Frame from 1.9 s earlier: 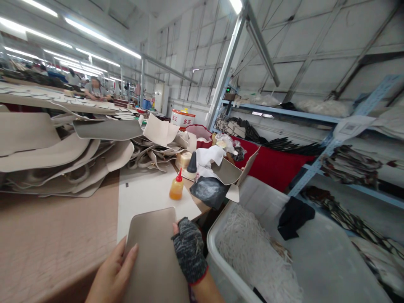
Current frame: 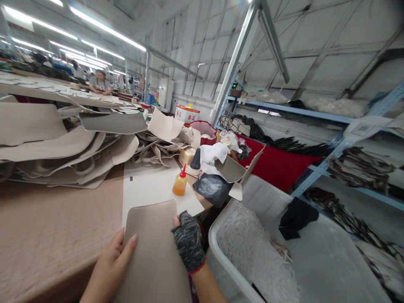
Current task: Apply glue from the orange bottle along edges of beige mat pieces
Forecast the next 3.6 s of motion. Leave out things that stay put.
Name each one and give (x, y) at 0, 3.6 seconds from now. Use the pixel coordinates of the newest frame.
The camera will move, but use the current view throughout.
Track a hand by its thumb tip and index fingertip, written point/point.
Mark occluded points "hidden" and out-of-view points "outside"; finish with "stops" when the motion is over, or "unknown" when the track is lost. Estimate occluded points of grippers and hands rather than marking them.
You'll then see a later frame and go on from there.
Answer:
right hand: (178, 217)/(177, 225) outside

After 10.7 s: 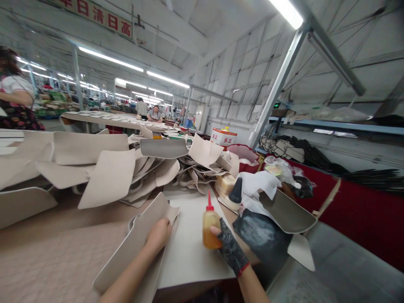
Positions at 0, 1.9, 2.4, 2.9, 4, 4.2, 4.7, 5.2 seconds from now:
orange glue bottle with red nozzle: (211, 227) hidden (204, 228) hidden (200, 218) (200, 217) (200, 219) (199, 227)

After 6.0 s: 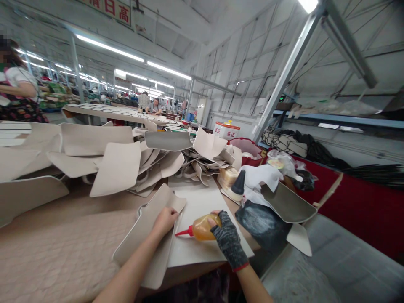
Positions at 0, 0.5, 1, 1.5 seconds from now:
orange glue bottle with red nozzle: (205, 228) (204, 242) (203, 257) (223, 232)
right hand: (212, 220)/(212, 215) (212, 232)/(213, 227) (212, 245)/(212, 240) (233, 226)/(228, 227)

